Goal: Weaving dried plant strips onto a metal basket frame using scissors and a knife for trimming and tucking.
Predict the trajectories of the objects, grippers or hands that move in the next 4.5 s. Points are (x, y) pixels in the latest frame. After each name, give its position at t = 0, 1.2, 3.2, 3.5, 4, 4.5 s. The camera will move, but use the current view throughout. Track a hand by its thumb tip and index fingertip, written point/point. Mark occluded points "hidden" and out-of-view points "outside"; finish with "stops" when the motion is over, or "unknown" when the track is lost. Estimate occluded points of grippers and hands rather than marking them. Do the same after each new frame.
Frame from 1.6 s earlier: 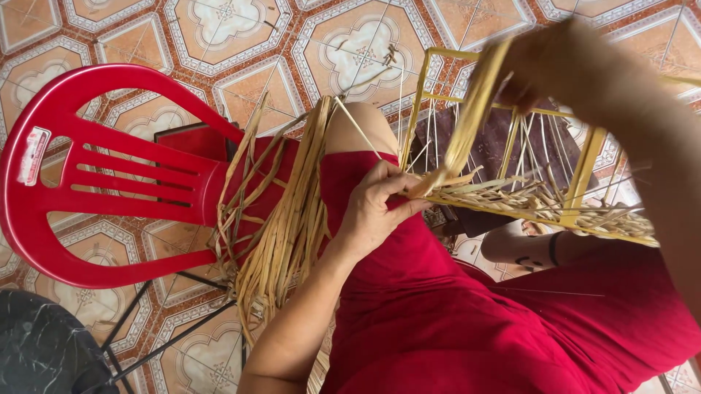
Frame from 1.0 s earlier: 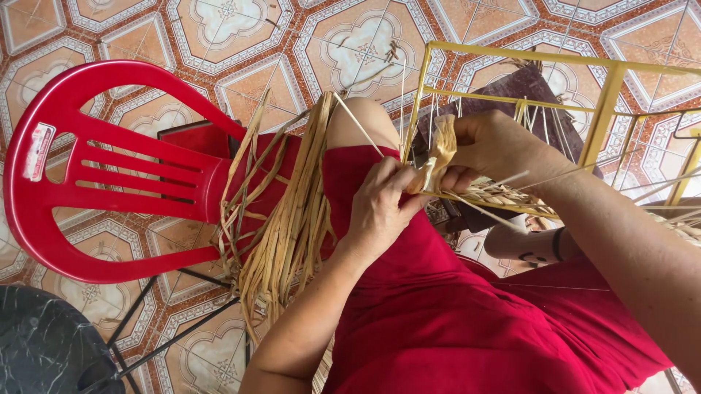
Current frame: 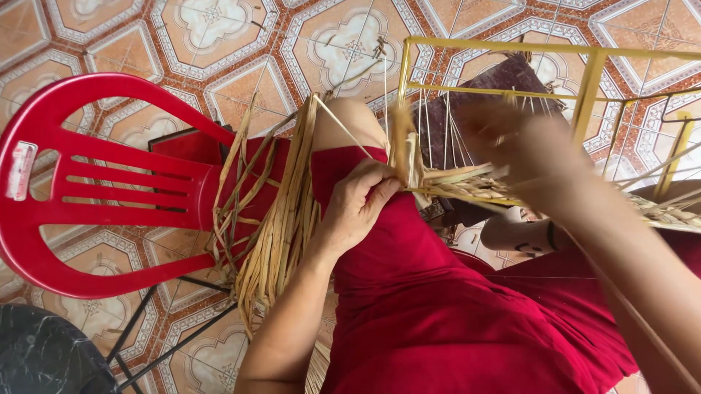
wide dried plant strip: (405, 142) (450, 289) (472, 45) (446, 111) (445, 128) (446, 155)
yellow metal basket frame: (575, 131) (562, 131) (550, 119) (566, 124) (570, 130) (573, 134)
left hand: (399, 184)/(403, 178) (400, 171)/(396, 174) (405, 187)/(397, 170) (415, 186)/(406, 176) (416, 185)/(403, 170) (410, 191)/(403, 172)
right hand: (487, 143)/(476, 123) (481, 298)/(468, 267) outside (430, 118)/(427, 119) (426, 135)/(424, 135) (418, 175)/(424, 170)

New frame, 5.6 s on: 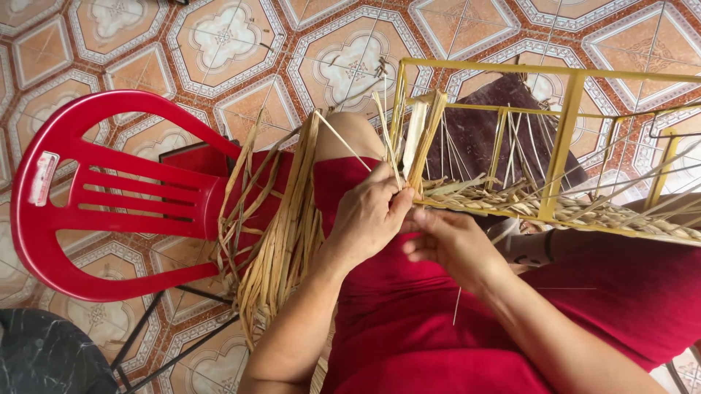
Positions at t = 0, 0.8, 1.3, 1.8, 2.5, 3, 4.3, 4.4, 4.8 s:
wide dried plant strip: (425, 134) (505, 302) (520, 286) (451, 71) (456, 122) (463, 133) (454, 131) (462, 128) (457, 136)
left hand: (410, 189)/(408, 196) (412, 183)/(400, 177) (415, 227)/(407, 202) (417, 193)/(415, 182) (431, 205)/(422, 191) (431, 200)/(416, 185) (423, 182)/(421, 136) stops
right hand: (419, 220)/(408, 219) (495, 275)/(467, 264) (510, 297)/(495, 271) outside (454, 148)/(444, 147) (444, 190)/(433, 165) (443, 206)/(428, 204) (440, 203)/(431, 205) (443, 203)/(434, 207)

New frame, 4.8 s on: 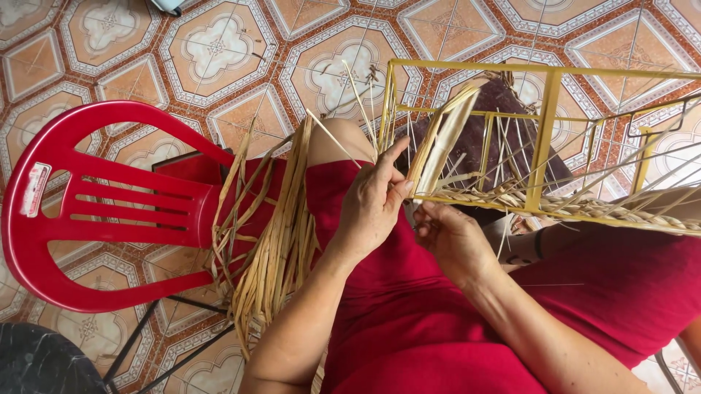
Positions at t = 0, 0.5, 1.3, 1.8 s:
wide dried plant strip: (444, 137) (429, 291) (461, 290) (358, 63)
left hand: (412, 182)/(407, 139) (416, 181)/(407, 139) (405, 176)/(410, 183) (413, 175)/(404, 176)
right hand: (432, 204)/(424, 208) (450, 279)/(452, 261) (477, 328)/(467, 294) outside

